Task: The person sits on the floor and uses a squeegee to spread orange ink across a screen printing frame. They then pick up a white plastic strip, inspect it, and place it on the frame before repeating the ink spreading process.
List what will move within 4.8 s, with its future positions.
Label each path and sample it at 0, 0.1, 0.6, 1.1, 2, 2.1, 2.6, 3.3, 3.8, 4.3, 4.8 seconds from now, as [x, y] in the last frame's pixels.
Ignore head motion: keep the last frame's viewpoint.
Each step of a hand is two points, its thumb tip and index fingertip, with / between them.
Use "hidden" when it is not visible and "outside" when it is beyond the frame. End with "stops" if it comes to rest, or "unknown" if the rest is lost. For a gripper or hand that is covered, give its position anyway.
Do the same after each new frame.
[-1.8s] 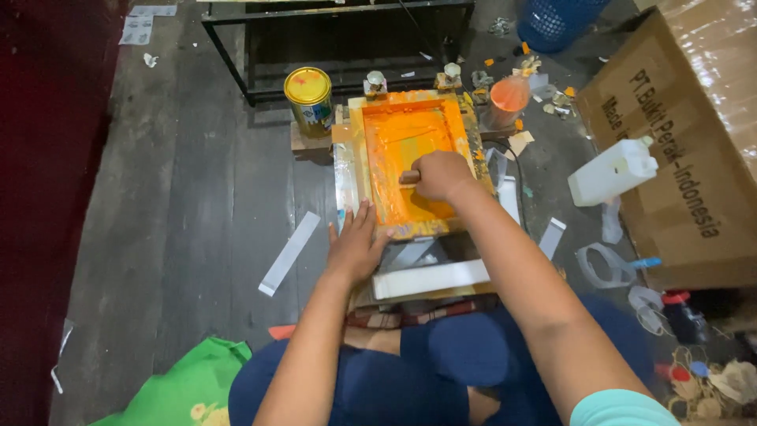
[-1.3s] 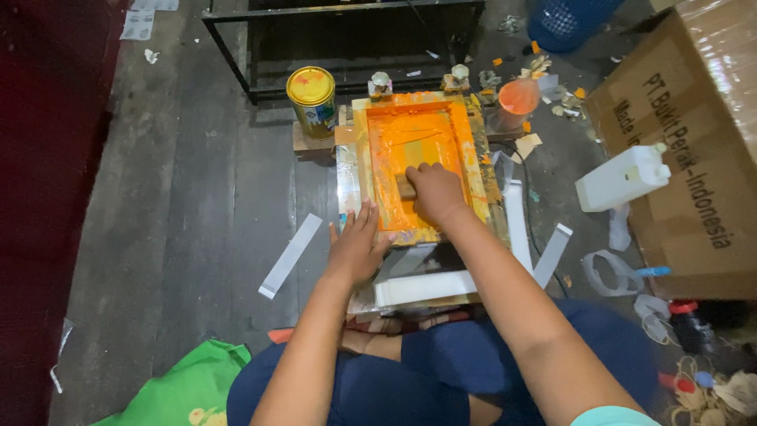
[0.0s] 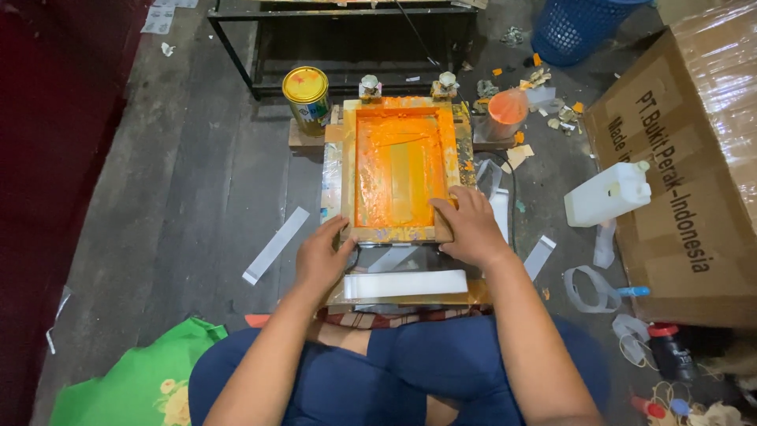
wooden squeegee: [446, 220] [444, 221] [445, 219] [464, 180] [464, 169] [464, 169] [463, 173] [442, 220] [447, 215] stops
wooden screen printing frame with orange ink: [401, 169] [400, 170] [399, 168] [398, 151] [395, 144] [395, 145] [394, 148] [396, 166] stops
translucent white plastic strip: hidden hidden hidden [397, 220] [397, 220] [397, 220] [404, 230] [381, 244] [386, 239] [429, 251] [427, 246]
left hand: [354, 238]/[347, 221] [357, 237]/[350, 224] [402, 285]/[396, 272] [409, 286]/[401, 255] [415, 273]/[400, 258] [412, 273]/[401, 258] [391, 266]/[394, 265] [340, 245]/[336, 223] [345, 245]/[340, 227] [368, 250]/[384, 224] [370, 244]/[377, 223]
right hand: [442, 249]/[433, 203] [442, 243]/[430, 205] [443, 240]/[429, 209] [446, 213]/[446, 192] [448, 202]/[453, 182] [447, 203]/[453, 182] [448, 205]/[456, 185] [444, 242]/[437, 207] [400, 259]/[404, 218] [396, 249]/[389, 223] [399, 244]/[394, 231]

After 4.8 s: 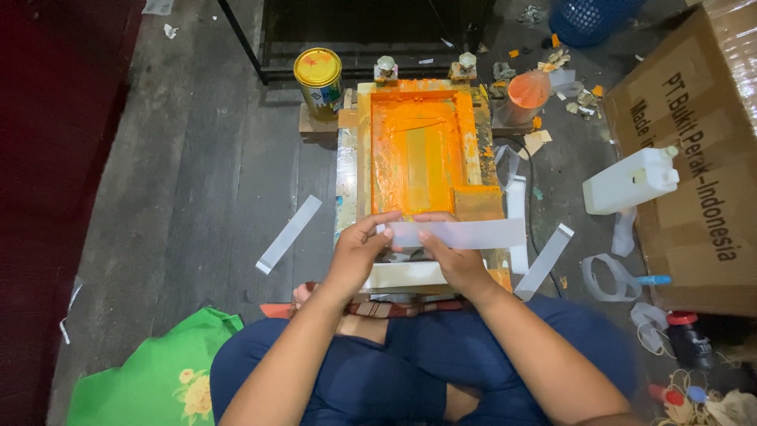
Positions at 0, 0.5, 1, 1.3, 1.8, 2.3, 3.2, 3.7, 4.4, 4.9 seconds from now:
translucent white plastic strip: [452, 234] [408, 226] [390, 216] [390, 211] [388, 205] [375, 225] [375, 217] [399, 201] [406, 199] [409, 199]
left hand: [390, 232]/[398, 210] [347, 221]/[356, 204] [329, 209]/[331, 195] [333, 201]/[331, 188] [341, 205]/[343, 185] [399, 229]/[406, 205] [382, 216]/[399, 204] [345, 198]/[360, 190] [344, 201]/[340, 192] [344, 203]/[342, 197]
right hand: [422, 232]/[415, 219] [429, 228]/[424, 213] [438, 221]/[434, 202] [454, 210]/[441, 198] [454, 209]/[450, 197] [426, 228]/[432, 223] [437, 222]/[443, 221] [458, 204]/[466, 204] [462, 201]/[469, 198] [474, 203]/[480, 199]

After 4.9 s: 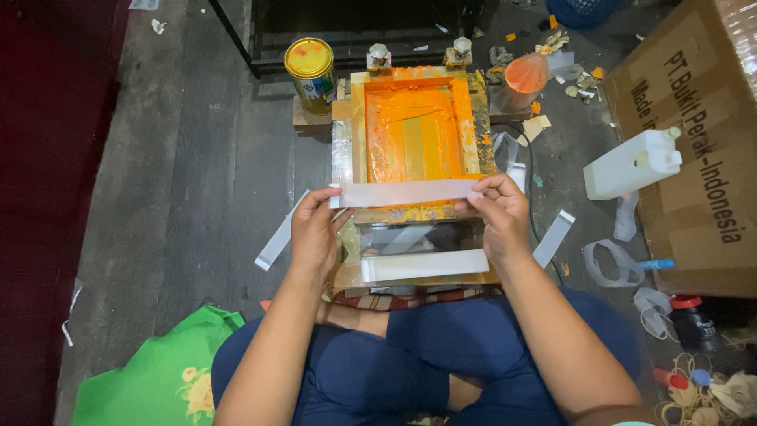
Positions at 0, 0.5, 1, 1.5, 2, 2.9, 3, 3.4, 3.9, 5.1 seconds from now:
translucent white plastic strip: [406, 192] [412, 193] [418, 190] [463, 216] [469, 221] [416, 207] [410, 206] [392, 201] [391, 197] [377, 234]
left hand: [340, 197]/[338, 191] [336, 204]/[343, 187] [350, 201]/[345, 185] [394, 228]/[391, 205] [401, 233]/[401, 213] [354, 200]/[345, 191] [349, 198]/[341, 192] [332, 194]/[317, 182] [330, 196]/[326, 172] [411, 230]/[410, 217]
right hand: [472, 194]/[479, 189] [473, 191]/[483, 186] [475, 190]/[484, 167] [429, 220]/[424, 197] [423, 223]/[418, 208] [440, 209]/[438, 191] [441, 208]/[439, 190] [449, 202]/[445, 186] [453, 200]/[448, 189] [431, 236]/[436, 233]

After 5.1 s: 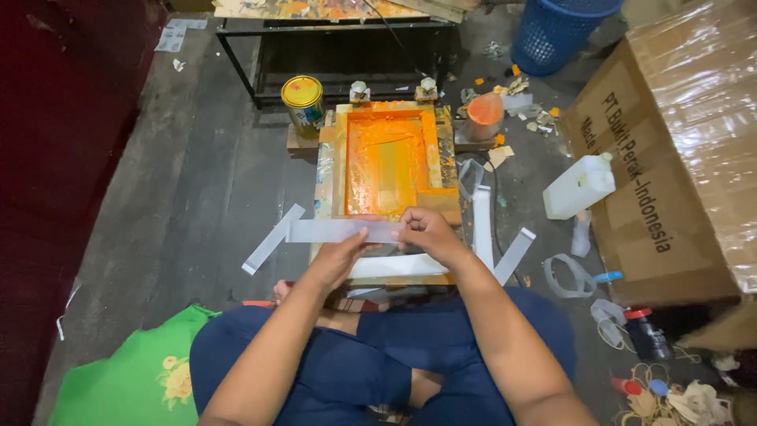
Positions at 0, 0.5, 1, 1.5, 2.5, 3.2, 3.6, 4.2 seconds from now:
translucent white plastic strip: [347, 231] [364, 230] [331, 232] [283, 222] [295, 239] [289, 238] [287, 230] [274, 240]
left hand: [373, 225]/[377, 218] [328, 233]/[333, 223] [280, 248]/[277, 237] [241, 248]/[244, 242] [266, 264]/[261, 256] [259, 259]/[248, 252] [262, 244]/[242, 235] [368, 252]/[344, 215]
right hand: [394, 235]/[398, 232] [415, 232]/[422, 230] [377, 235]/[381, 228] [308, 200]/[305, 193] [303, 211]/[301, 207] [295, 216]/[296, 207] [304, 221]/[299, 211] [422, 230]/[416, 209]

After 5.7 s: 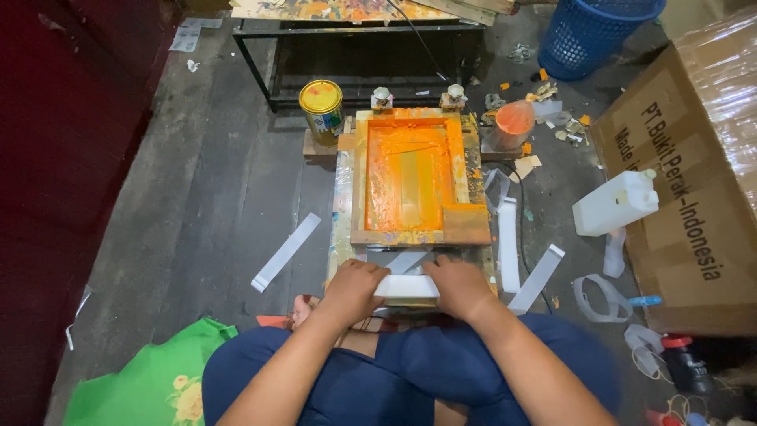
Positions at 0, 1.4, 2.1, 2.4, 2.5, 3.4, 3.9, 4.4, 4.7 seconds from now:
translucent white plastic strip: [407, 285] [408, 266] [416, 236] [417, 230] [427, 236] [441, 253] [409, 244] [391, 234] [386, 233]
left hand: [382, 299]/[386, 275] [386, 284]/[383, 244] [357, 238]/[353, 228] [358, 239]/[354, 229] [369, 246]/[365, 235] [385, 260]/[378, 242] [355, 244]/[352, 228] [336, 237]/[334, 223] [331, 233]/[329, 219]
right hand: [444, 296]/[428, 271] [439, 279]/[431, 253] [453, 241]/[463, 208] [448, 238]/[443, 221] [425, 252]/[423, 244] [416, 253]/[410, 240] [434, 244]/[430, 230] [445, 233]/[440, 220] [449, 233]/[440, 222]

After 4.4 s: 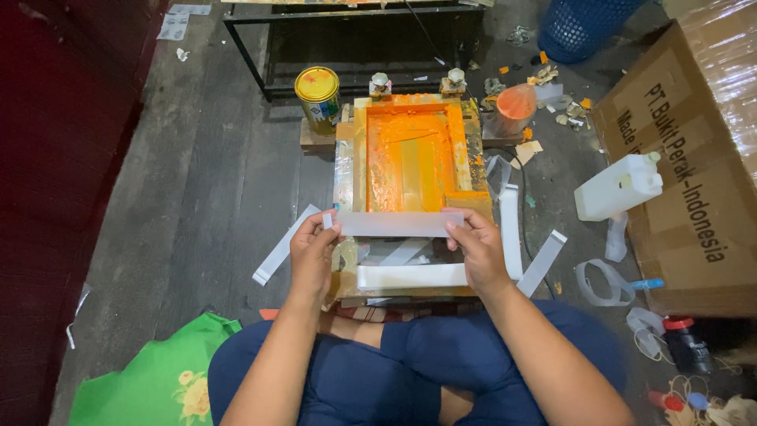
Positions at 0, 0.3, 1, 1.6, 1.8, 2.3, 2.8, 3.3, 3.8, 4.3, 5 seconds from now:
translucent white plastic strip: [394, 224] [389, 223] [355, 251] [370, 237] [379, 232] [399, 220] [400, 218] [403, 218] [407, 219] [415, 217] [427, 229]
left hand: [338, 228]/[336, 214] [333, 224]/[330, 210] [403, 256]/[408, 238] [380, 241]/[381, 234] [369, 233]/[371, 229] [349, 221]/[348, 216] [341, 223]/[339, 215] [340, 222]/[343, 216] [341, 226]/[345, 217] [349, 233]/[351, 215] [364, 236]/[361, 220]
right hand: [449, 221]/[444, 208] [453, 221]/[444, 210] [412, 255]/[412, 245] [427, 241]/[428, 234] [437, 235]/[438, 227] [457, 220]/[459, 212] [457, 219]/[460, 210] [462, 216]/[463, 209] [479, 214]/[468, 214] [463, 215]/[478, 192] [441, 231]/[435, 212]

